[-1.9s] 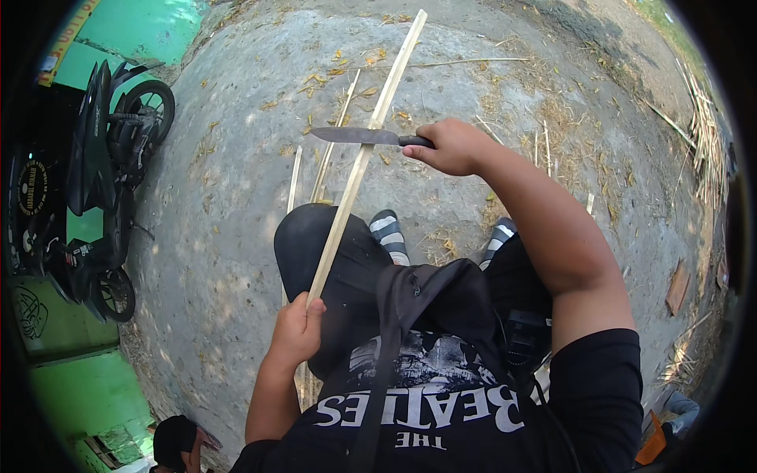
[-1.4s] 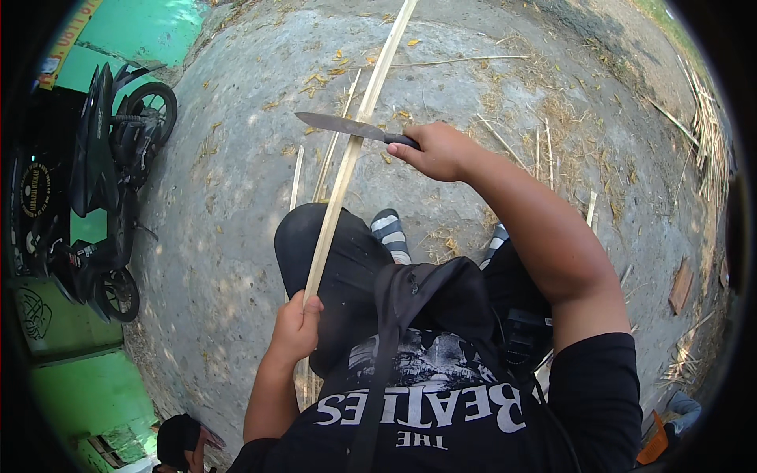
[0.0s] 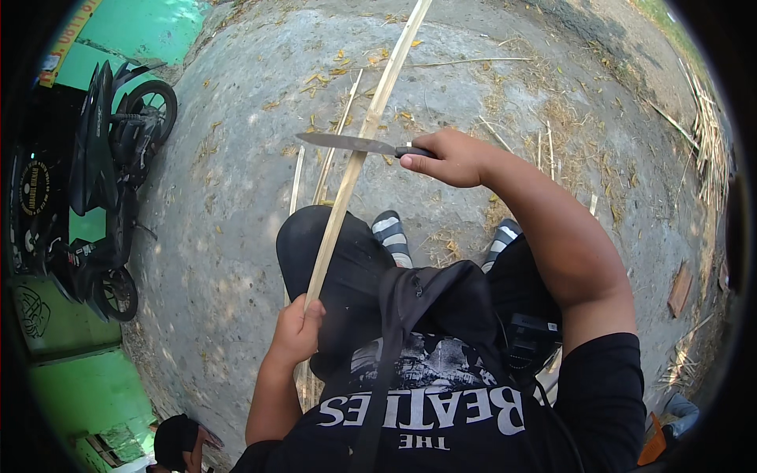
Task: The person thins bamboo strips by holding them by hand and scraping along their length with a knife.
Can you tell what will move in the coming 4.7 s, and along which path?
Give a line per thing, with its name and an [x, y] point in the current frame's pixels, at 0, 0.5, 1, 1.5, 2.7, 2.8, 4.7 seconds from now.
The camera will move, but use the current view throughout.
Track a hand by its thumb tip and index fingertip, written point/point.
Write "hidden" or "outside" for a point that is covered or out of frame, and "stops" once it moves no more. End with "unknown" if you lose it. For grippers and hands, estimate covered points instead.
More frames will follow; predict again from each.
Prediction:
large knife with black handle: [367, 145] [359, 130] [373, 127] [368, 158] [366, 129] [366, 130] [353, 174]
right hand: [398, 161]/[422, 169] [392, 157]/[417, 154] [400, 147]/[420, 170] [402, 172]/[423, 170] [400, 157]/[426, 157] [398, 158]/[424, 157] [395, 180]/[410, 166]

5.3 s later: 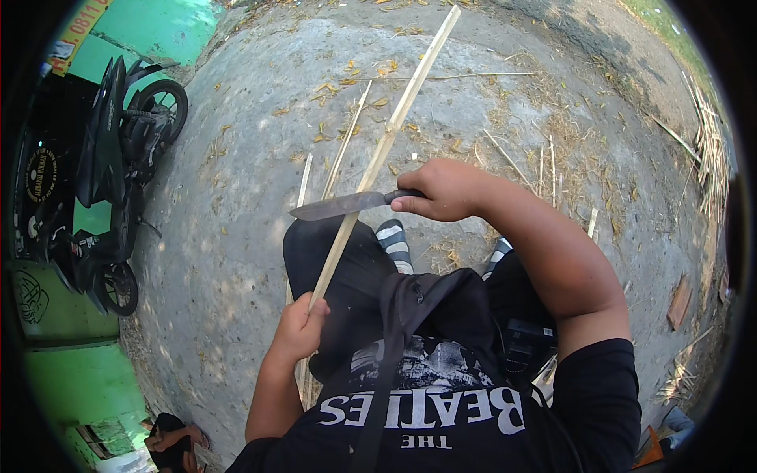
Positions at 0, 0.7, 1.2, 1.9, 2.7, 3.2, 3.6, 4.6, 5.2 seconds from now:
large knife with black handle: [358, 202] [389, 141] [351, 207] [382, 135] [381, 125] [438, 70] [379, 124] [355, 158] [358, 134]
long flat bamboo strip: [361, 195] [362, 198] [356, 194] [363, 194] [358, 191] [352, 190] [359, 180] [351, 176] [346, 176]
left hand: [320, 301]/[322, 313] [323, 302]/[323, 313] [320, 302]/[323, 314] [321, 305]/[323, 317] [320, 303]/[322, 316] [306, 319]/[310, 333] [307, 315]/[313, 329] [321, 294]/[326, 304] [348, 242]/[341, 247]
right hand: [396, 205]/[416, 192] [412, 156]/[435, 158] [391, 214]/[407, 201] [412, 157]/[433, 154] [406, 156]/[431, 151] [462, 100]/[478, 117] [419, 143]/[439, 142] [395, 173]/[417, 165] [391, 160]/[413, 159]

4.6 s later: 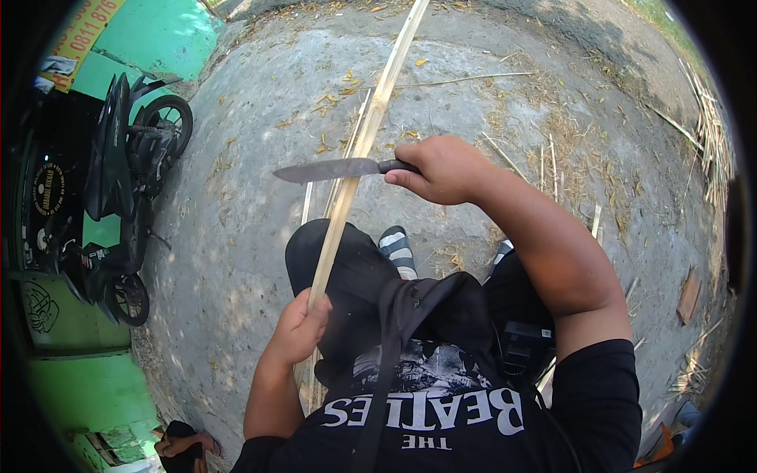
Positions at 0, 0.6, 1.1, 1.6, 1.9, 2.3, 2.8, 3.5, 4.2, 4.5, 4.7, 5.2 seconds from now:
large knife with black handle: [350, 168] [352, 145] [348, 163] [374, 137] [360, 147] [351, 165] [353, 149] [374, 127] [362, 145] [353, 179] [356, 172] [353, 190]
long flat bamboo strip: [349, 186] [343, 186] [342, 193] [357, 194] [352, 198] [346, 199] [349, 198] [356, 195] [347, 197] [351, 202] [349, 198] [349, 206]
left hand: [322, 299]/[328, 309] [348, 249]/[342, 254] [356, 244]/[345, 249] [368, 249]/[349, 250] [367, 247]/[348, 247] [367, 256]/[349, 247] [369, 259]/[350, 251] [367, 259]/[353, 250] [366, 256]/[351, 247] [374, 250]/[353, 245] stops
right hand: [389, 181]/[412, 171] [385, 168]/[408, 166] [387, 165]/[410, 164] [396, 163]/[418, 168] [386, 175]/[410, 174] [381, 181]/[403, 177] [382, 174]/[406, 175] [397, 153]/[421, 157] [393, 166]/[416, 161] [394, 183]/[422, 177] [390, 188]/[413, 183] [389, 193]/[416, 189]

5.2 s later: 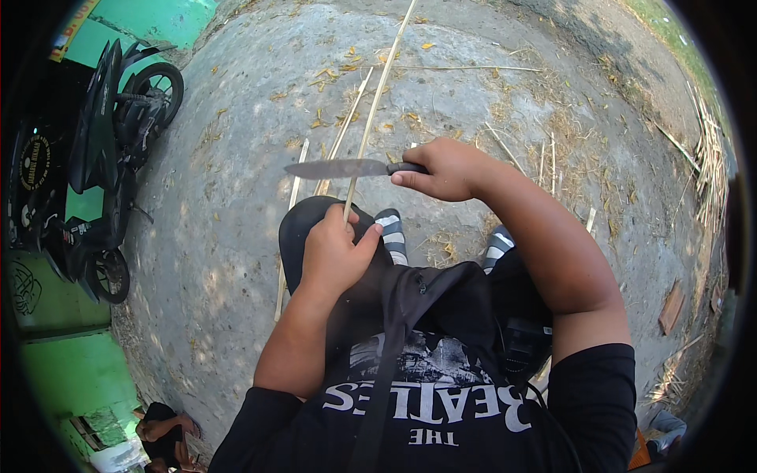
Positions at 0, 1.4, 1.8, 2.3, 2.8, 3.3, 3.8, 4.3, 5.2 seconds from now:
large knife with black handle: [358, 168] [414, 79] [388, 111] [358, 161] [355, 174] [368, 151] [356, 175] [412, 97] [446, 39]
long flat bamboo strip: [352, 184] [354, 171] [356, 168] [358, 171] [360, 186] [352, 182] [344, 190] [354, 183] [400, 177]
left hand: [378, 229]/[353, 224] [336, 219]/[348, 240] [336, 232]/[351, 239] [345, 213]/[362, 219] [351, 219]/[363, 229] [345, 214]/[358, 224] [339, 214]/[353, 225] [342, 231]/[355, 240] [322, 286]/[321, 272]
right hand: [399, 174]/[425, 173] [441, 109]/[455, 122] [425, 133]/[443, 137] [393, 180]/[416, 172] [391, 182]/[413, 172] [400, 172]/[426, 164] [396, 180]/[420, 172] [434, 124]/[454, 130] [435, 108]/[448, 108]

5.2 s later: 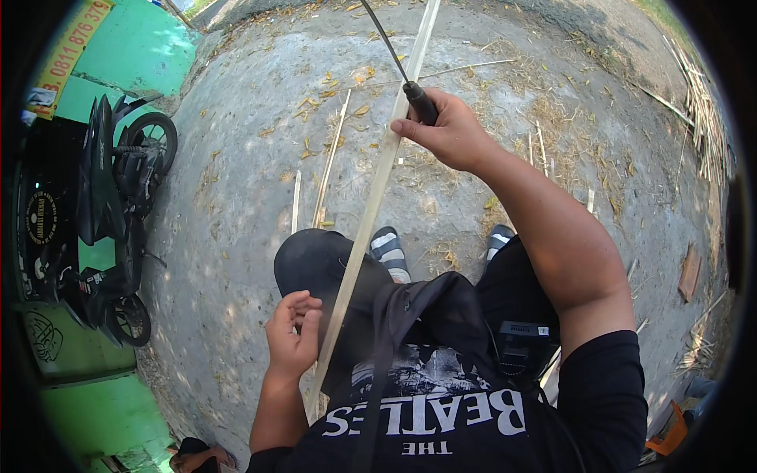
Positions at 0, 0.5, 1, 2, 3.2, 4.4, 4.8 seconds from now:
large knife with black handle: [394, 56] [383, 68] [345, 182] [363, 147] [357, 172] [367, 157] [362, 155]
long flat bamboo strip: [374, 201] [362, 203] [344, 203] [355, 206] stops
left hand: [319, 313]/[317, 299] [379, 255]/[354, 228] [362, 238]/[358, 239] [387, 247]/[361, 241] stops
right hand: [395, 128]/[410, 124] [397, 133]/[411, 130] [378, 191]/[402, 180] [389, 168]/[413, 169] [386, 181]/[413, 177] [393, 166]/[420, 164] [394, 172]/[417, 166]

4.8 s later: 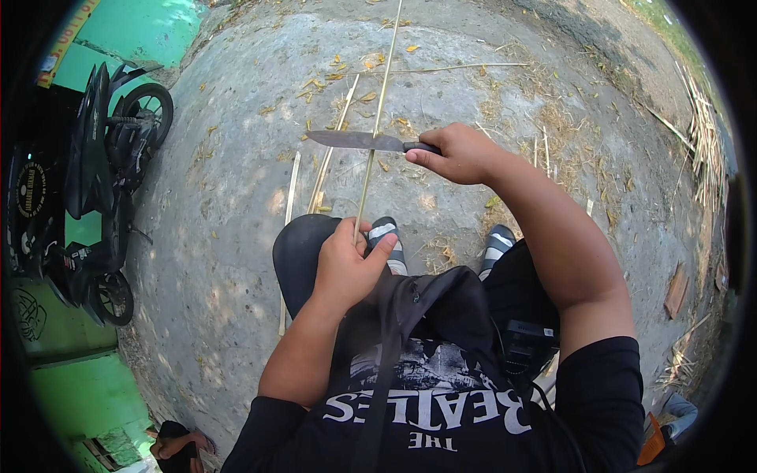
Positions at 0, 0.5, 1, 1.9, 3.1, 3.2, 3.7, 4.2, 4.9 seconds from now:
large knife with black handle: [375, 142] [367, 169] [388, 148] [373, 173] [371, 168] [391, 146] [363, 175] [375, 156] [393, 123]
left hand: [393, 240]/[368, 235] [394, 244]/[368, 237] [397, 245]/[368, 237] [396, 242]/[367, 232] [369, 228]/[363, 231] [370, 230]/[365, 234] [365, 226]/[361, 229] [374, 231]/[367, 233] [365, 227]/[364, 231]
right hand: [408, 163]/[430, 159] [403, 175]/[428, 169] [417, 155]/[441, 161] [407, 180]/[431, 176] [405, 178]/[430, 173] [421, 154]/[444, 156] [398, 181]/[424, 173] [410, 174]/[437, 169] [420, 141]/[443, 148]

